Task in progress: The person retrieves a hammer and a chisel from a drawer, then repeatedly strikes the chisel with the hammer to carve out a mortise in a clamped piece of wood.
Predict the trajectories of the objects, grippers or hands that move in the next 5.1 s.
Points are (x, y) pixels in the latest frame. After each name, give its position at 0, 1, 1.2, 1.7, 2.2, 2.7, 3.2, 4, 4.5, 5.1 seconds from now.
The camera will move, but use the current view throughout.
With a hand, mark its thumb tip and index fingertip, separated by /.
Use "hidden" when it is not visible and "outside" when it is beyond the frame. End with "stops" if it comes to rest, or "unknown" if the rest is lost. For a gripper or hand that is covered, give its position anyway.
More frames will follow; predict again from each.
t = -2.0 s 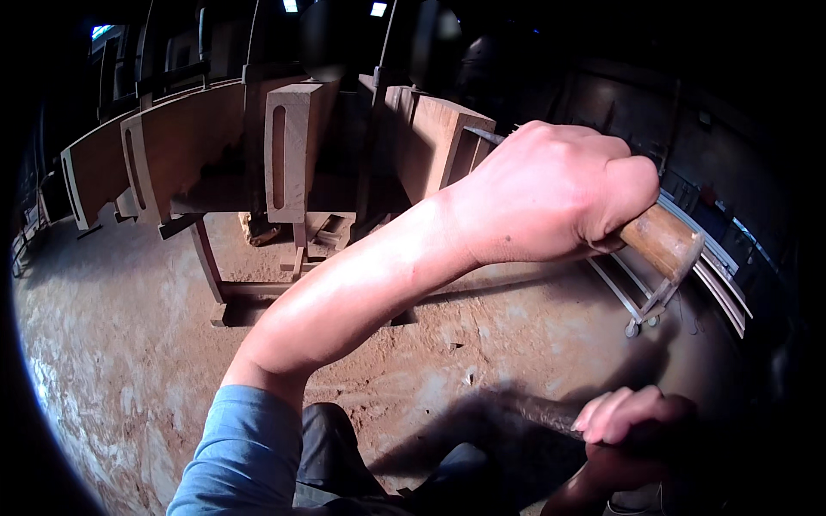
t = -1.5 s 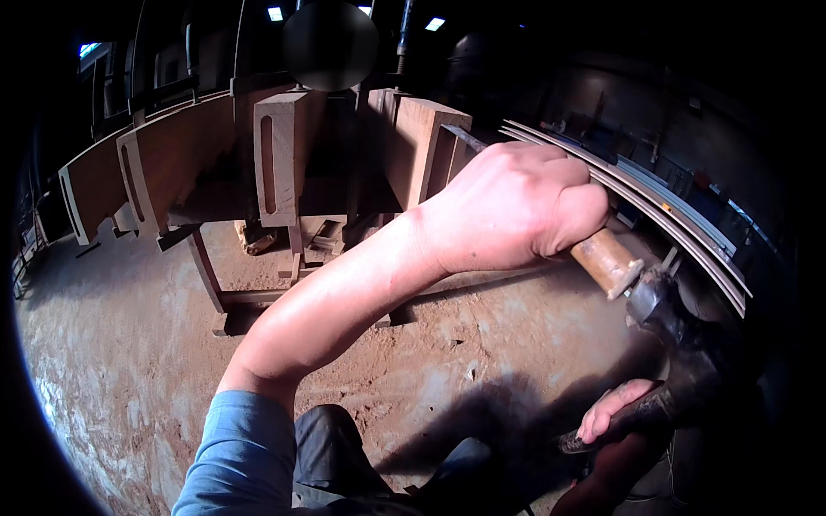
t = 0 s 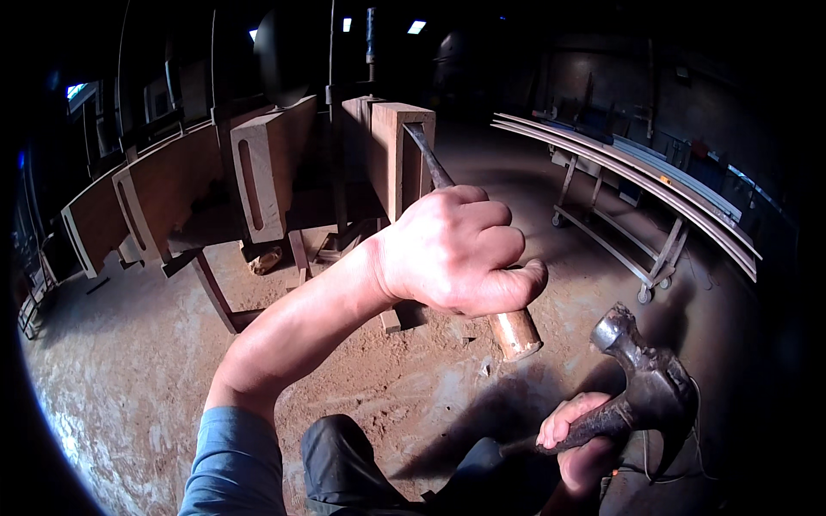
wood-handled chisel: (469, 239) (468, 228) (467, 227) (471, 226) (479, 223) (481, 222) (494, 205) (488, 190) (457, 252) (423, 241)
dark claw hammer: (617, 410) (606, 419) (606, 418) (604, 414) (599, 404) (598, 396) (612, 408) (628, 393) (568, 392) (567, 376)
left hand: (509, 263)/(528, 264) (502, 242)/(522, 244) (502, 241)/(518, 243) (507, 247)/(524, 243) (519, 243)/(535, 239) (519, 237)/(534, 233) (537, 218)/(543, 200) (538, 231)/(542, 191) (485, 303)/(491, 295) (443, 292)/(452, 291)
right hand: (603, 445)/(562, 430) (615, 449)/(559, 420) (622, 450)/(558, 418) (614, 436)/(551, 416) (605, 426)/(556, 405) (597, 425)/(566, 394) (564, 439)/(561, 389) (608, 425)/(589, 396) (570, 405)/(540, 399) (552, 383)/(558, 358)

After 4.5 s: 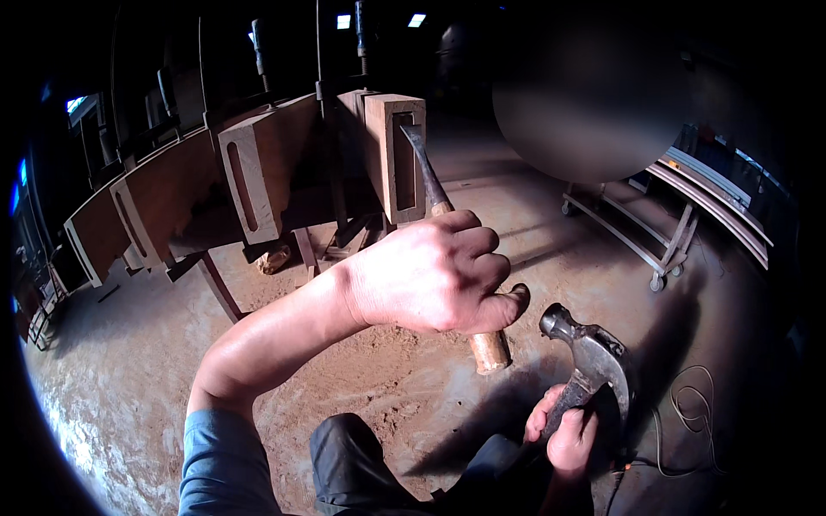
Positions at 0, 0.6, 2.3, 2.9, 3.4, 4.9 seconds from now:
wood-handled chisel: (453, 245) (421, 234) (414, 220) (416, 218) (415, 217) (447, 240)
dark claw hammer: (577, 391) (577, 373) (523, 367) (529, 357) (534, 342) (512, 419)
left hand: (485, 299)/(490, 290) (444, 287)/(453, 286) (438, 272)/(444, 268) (442, 266)/(439, 264) (440, 268)/(440, 263) (479, 284)/(492, 286)
right hand: (579, 405)/(548, 397) (560, 381)/(567, 354) (501, 381)/(510, 370) (507, 363)/(512, 358) (499, 360)/(512, 348) (490, 431)/(509, 415)

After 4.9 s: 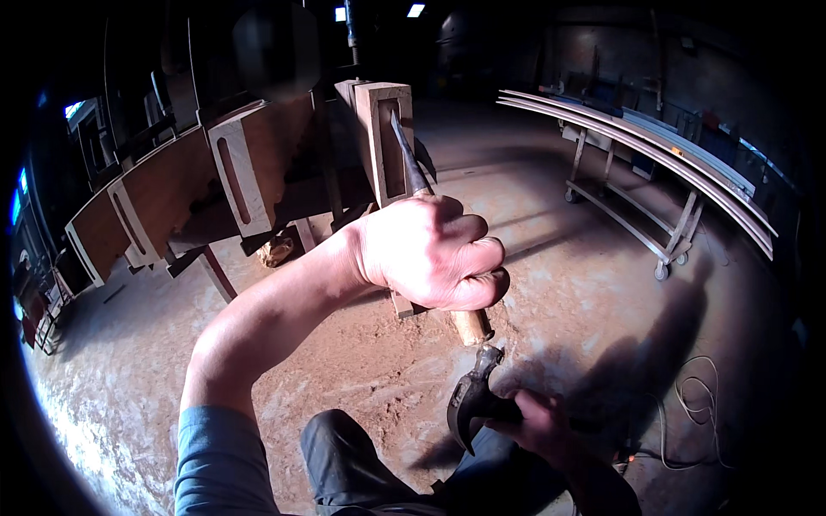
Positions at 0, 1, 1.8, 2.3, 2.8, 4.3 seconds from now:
wood-handled chisel: (436, 227) (476, 190) (489, 170) (474, 165) (466, 160) (476, 198)
dark claw hammer: (510, 410) (537, 399) (615, 373) (622, 402) (615, 404) (625, 432)
left hand: (471, 272)/(482, 274) (525, 232)/(510, 223) (540, 203)/(513, 189) (539, 203)/(508, 186) (536, 201)/(499, 169) (527, 230)/(560, 235)
right hand: (488, 422)/(507, 406) (524, 411)/(535, 393) (579, 405)/(586, 353) (611, 456)/(600, 363) (606, 464)/(576, 383) (639, 455)/(596, 411)

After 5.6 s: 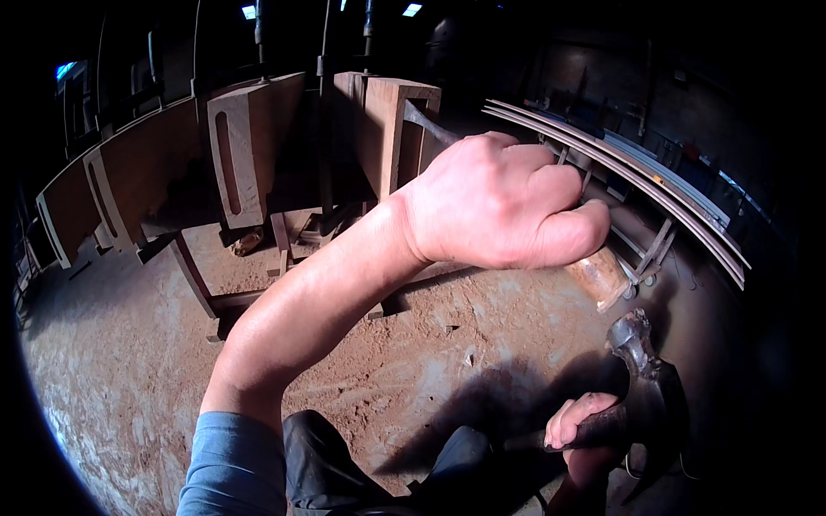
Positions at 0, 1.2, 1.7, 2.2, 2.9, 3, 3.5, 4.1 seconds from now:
wood-handled chisel: (514, 197) (506, 186) (523, 176) (515, 144) (412, 226) (410, 225) (409, 225) (394, 218)
dark claw hammer: (617, 421) (607, 361) (629, 346) (644, 323) (526, 386) (520, 395) (486, 389) (482, 383)
left hand: (557, 213)/(575, 204) (559, 200)/(574, 182) (577, 192)/(582, 161) (571, 181)/(580, 148) (426, 288)/(428, 281) (425, 284)/(427, 278) (433, 292)/(427, 281) (412, 278)/(416, 272)
right hand: (608, 421)/(576, 419) (617, 353)/(606, 322) (626, 325)/(631, 288) (642, 313)/(648, 282) (513, 403)/(522, 393) (504, 408)/(510, 394) (470, 373)/(477, 367) (453, 380)/(448, 353)

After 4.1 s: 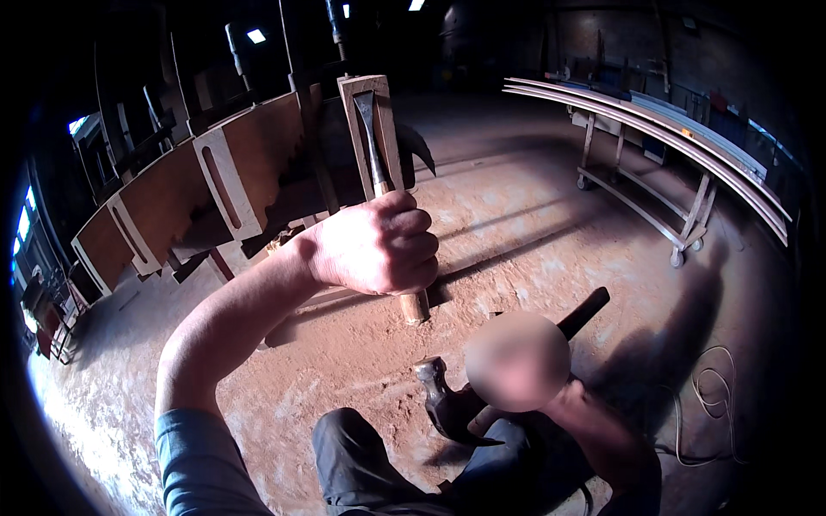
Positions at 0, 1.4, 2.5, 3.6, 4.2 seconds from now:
wood-handled chisel: (387, 208) (388, 205) (399, 201) (408, 201) (338, 252)
dark claw hammer: (510, 374) (514, 342) (527, 352) (526, 351) (513, 401)
left hand: (415, 265)/(414, 258) (413, 268)/(413, 264) (422, 263)/(426, 256) (427, 262)/(429, 257) (388, 237)/(392, 196)
right hand: (479, 371)/(472, 342) (487, 341)/(489, 349) (506, 356)/(505, 354) (503, 356)/(502, 350) (502, 408)/(508, 394)

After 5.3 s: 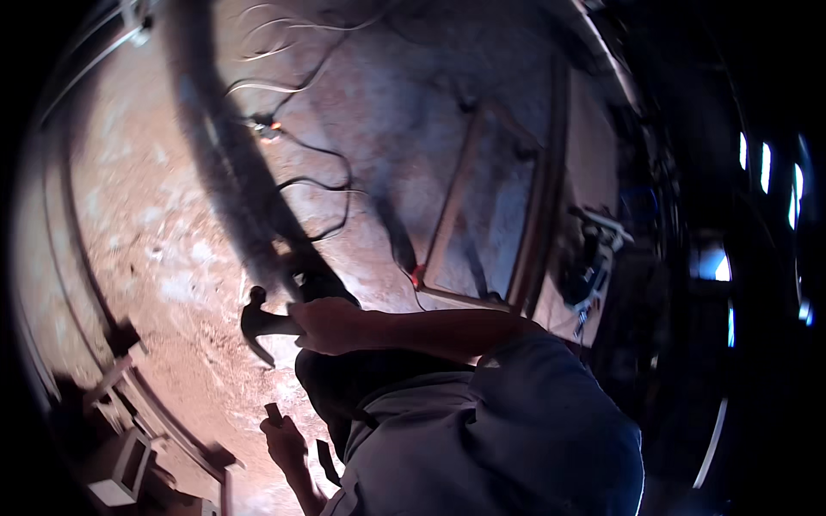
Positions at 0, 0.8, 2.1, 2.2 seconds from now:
wood-handled chisel: (285, 441) (369, 360) (557, 354) (559, 352)
dark claw hammer: (297, 325) (528, 372) (583, 329) (583, 329)
left hand: (284, 418)/(269, 417) (382, 358)/(389, 352) (555, 372)/(558, 367) (557, 372)/(560, 368)
right hand: (306, 345)/(307, 324) (525, 375)/(522, 375) (585, 320)/(584, 324) (585, 320)/(584, 324)

